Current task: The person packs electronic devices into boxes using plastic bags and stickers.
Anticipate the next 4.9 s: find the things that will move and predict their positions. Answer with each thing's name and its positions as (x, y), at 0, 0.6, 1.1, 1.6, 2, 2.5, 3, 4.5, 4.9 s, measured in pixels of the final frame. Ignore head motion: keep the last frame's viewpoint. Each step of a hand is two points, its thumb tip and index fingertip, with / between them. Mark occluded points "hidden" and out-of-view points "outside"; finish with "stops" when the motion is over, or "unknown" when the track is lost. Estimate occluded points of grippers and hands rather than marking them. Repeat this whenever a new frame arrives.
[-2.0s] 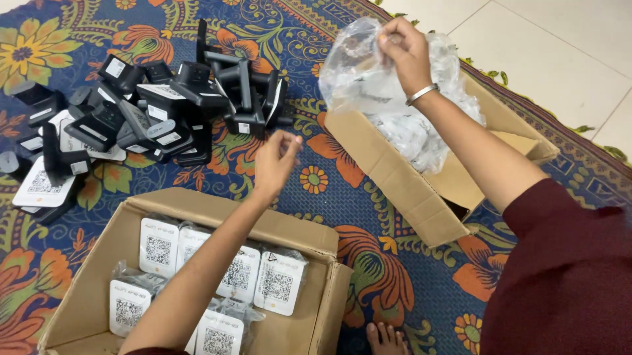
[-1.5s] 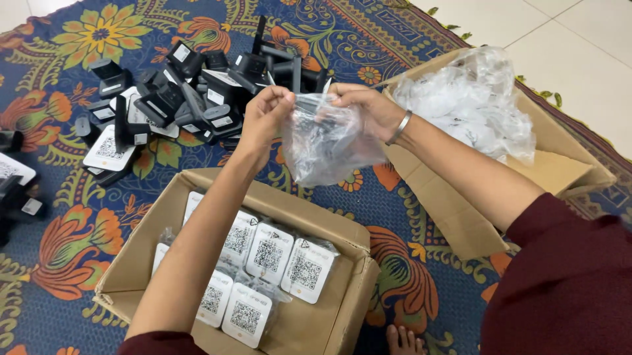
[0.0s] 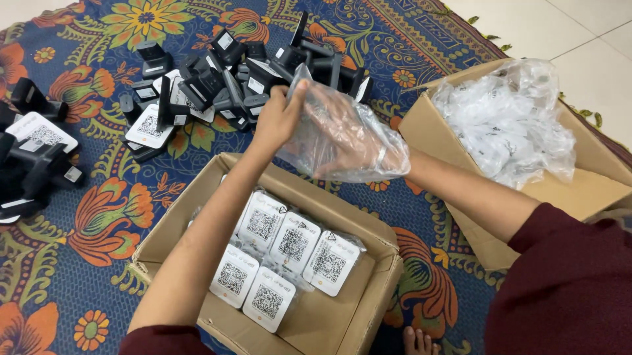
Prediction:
clear plastic bag: (341, 133) (284, 136) (277, 142) (274, 154) (282, 142) (301, 147) (279, 110) (188, 198) (219, 192)
black device with white QR code face: (361, 89) (361, 89) (361, 89) (361, 89) (361, 89) (359, 83) (349, 108) (143, 193) (169, 197)
left hand: (301, 86)/(288, 93) (229, 99)/(227, 121) (331, 141)/(315, 114) (325, 146)/(312, 126) (311, 146)/(322, 131) (314, 160)/(323, 153) (239, 107)/(248, 95) (220, 170)/(213, 136) (248, 170)/(240, 131)
right hand: (314, 178)/(305, 99) (320, 174)/(313, 100) (322, 177)/(314, 124) (323, 165)/(312, 138) (367, 92)/(388, 87) (357, 104)/(373, 72) (377, 113)/(374, 97) (242, 161)/(240, 161) (256, 160)/(253, 158)

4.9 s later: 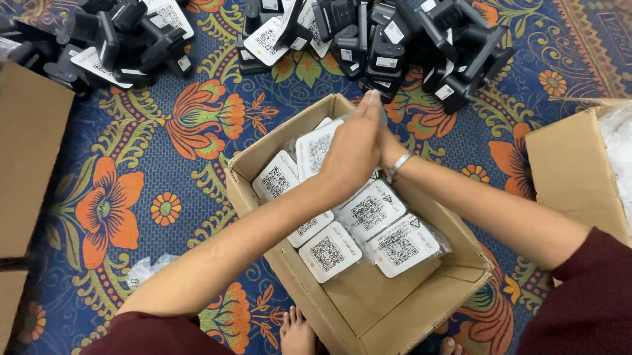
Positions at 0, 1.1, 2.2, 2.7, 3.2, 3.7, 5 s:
clear plastic bag: (318, 148) (347, 157) (343, 173) (406, 209) (404, 267) (375, 299) (390, 293)
black device with white QR code face: (322, 148) (338, 163) (341, 174) (408, 210) (402, 270) (374, 302) (386, 296)
left hand: (364, 138)/(374, 94) (328, 124)/(314, 123) (349, 160)/(333, 148) (375, 176)/(373, 187) (366, 277)/(382, 263) (343, 301)/(342, 289) (554, 202)/(569, 192)
right hand: (358, 127)/(354, 123) (379, 156)/(392, 147) (341, 165)/(354, 126) (407, 185)/(409, 164) (411, 256)/(415, 209) (381, 293)/(391, 272) (621, 155)/outside

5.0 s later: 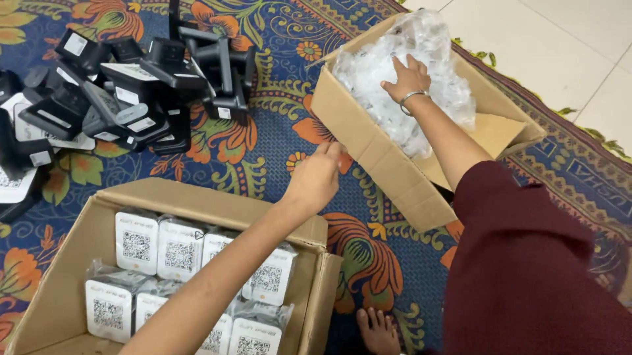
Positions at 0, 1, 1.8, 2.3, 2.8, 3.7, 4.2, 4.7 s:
clear plastic bag: hidden (261, 118) (203, 135) (230, 132) (216, 136) (198, 132) (197, 125) (196, 155)
black device with white QR code face: (228, 94) (228, 94) (228, 94) (241, 94) (260, 140) (240, 157) (211, 40) (202, 104)
left hand: (335, 165)/(340, 151) (220, 98)/(210, 83) (190, 144)/(172, 130) (210, 136)/(201, 126) (193, 147)/(189, 126) (173, 148)/(167, 119) (181, 141)/(154, 103) (172, 138)/(158, 103)
right hand: (384, 86)/(396, 54) (265, 68)/(253, 50) (236, 84)/(236, 86) (250, 110)/(243, 97) (254, 140)/(266, 117) (246, 163)/(254, 150) (251, 11)/(235, 35) (218, 63)/(229, 89)

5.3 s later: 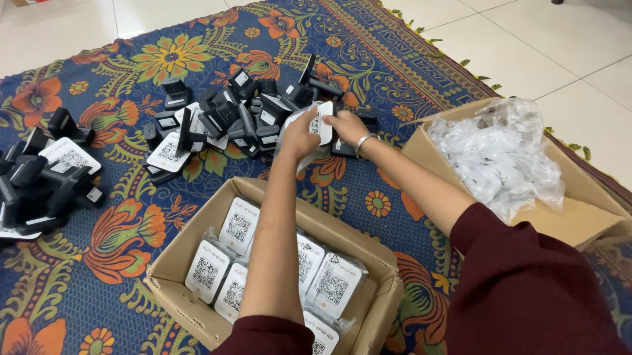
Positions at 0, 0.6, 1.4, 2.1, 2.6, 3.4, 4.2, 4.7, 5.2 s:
clear plastic bag: (299, 138) (320, 160) (334, 187) (331, 184) (337, 190) (341, 160) (246, 196) (234, 210) (255, 215)
black device with white QR code face: (316, 125) (320, 161) (328, 203) (326, 200) (333, 197) (341, 157) (245, 194) (235, 211) (255, 217)
left hand: (313, 135)/(313, 108) (336, 136)/(341, 115) (317, 164)/(317, 161) (316, 169)/(315, 167) (344, 167)/(336, 160) (328, 137)/(327, 145) (219, 196)/(229, 190) (226, 222)/(216, 208) (249, 191)/(249, 178)
right hand: (324, 116)/(329, 129) (330, 149)/(333, 143) (361, 185)/(356, 178) (344, 176)/(340, 169) (338, 176)/(344, 173) (364, 115)/(354, 139) (266, 200)/(263, 176) (245, 217)/(240, 187) (242, 232)/(246, 207)

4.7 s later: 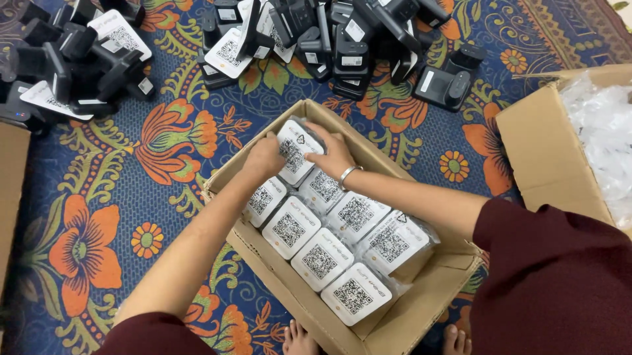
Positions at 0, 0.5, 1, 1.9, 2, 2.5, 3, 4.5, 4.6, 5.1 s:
clear plastic bag: (298, 150) (317, 161) (281, 154) stops
black device with white QR code face: (297, 151) (317, 163) (281, 155) stops
clear plastic bag: hidden hidden hidden (606, 78) (581, 88) (471, 94) (424, 107) (406, 75) (412, 78) (385, 90)
left hand: (279, 158)/(271, 141) (317, 131)/(321, 115) (473, 95)/(486, 76) (490, 106)/(492, 90) (480, 98)/(472, 80) (406, 95)/(427, 130) (395, 103)/(404, 103) (331, 93)/(321, 95) (339, 90)/(321, 85) (461, 91)/(437, 64)
right hand: (305, 159)/(305, 123) (298, 174)/(304, 147) (471, 94)/(474, 82) (625, 64)/(602, 82) (615, 54)/(587, 74) (576, 21)/(533, 31) (474, 83)/(473, 74) (466, 102)/(504, 35) (465, 106)/(508, 34) (422, 147)/(455, 62)

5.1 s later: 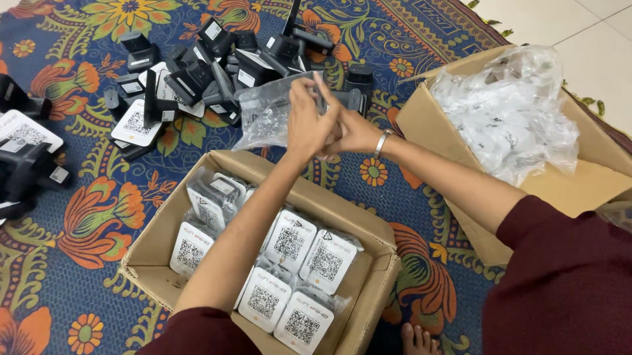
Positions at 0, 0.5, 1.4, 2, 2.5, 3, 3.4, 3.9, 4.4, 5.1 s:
clear plastic bag: (275, 113) (307, 116) (305, 122) (314, 119) (310, 113) (319, 137) (318, 137) (315, 133) (354, 171) (348, 165)
black device with white QR code face: (346, 103) (346, 103) (351, 132) (349, 132) (365, 131) (356, 75) (343, 114) (321, 126) (353, 180) (341, 185)
left hand: (335, 100)/(311, 83) (310, 114)/(302, 87) (310, 133)/(318, 106) (301, 126)/(309, 101) (290, 112)/(295, 87) (301, 106)/(306, 83) (299, 108)/(306, 86) (354, 127)/(369, 99) (351, 142)/(355, 121) (327, 146)/(331, 142)
right hand: (323, 153)/(324, 78) (338, 107)/(325, 104) (356, 122)/(344, 117) (352, 156)/(363, 121) (374, 128)/(381, 123) (394, 45)/(372, 64) (364, 94)/(360, 102) (349, 120)/(346, 120) (356, 163)/(357, 159) (382, 165)/(375, 157)

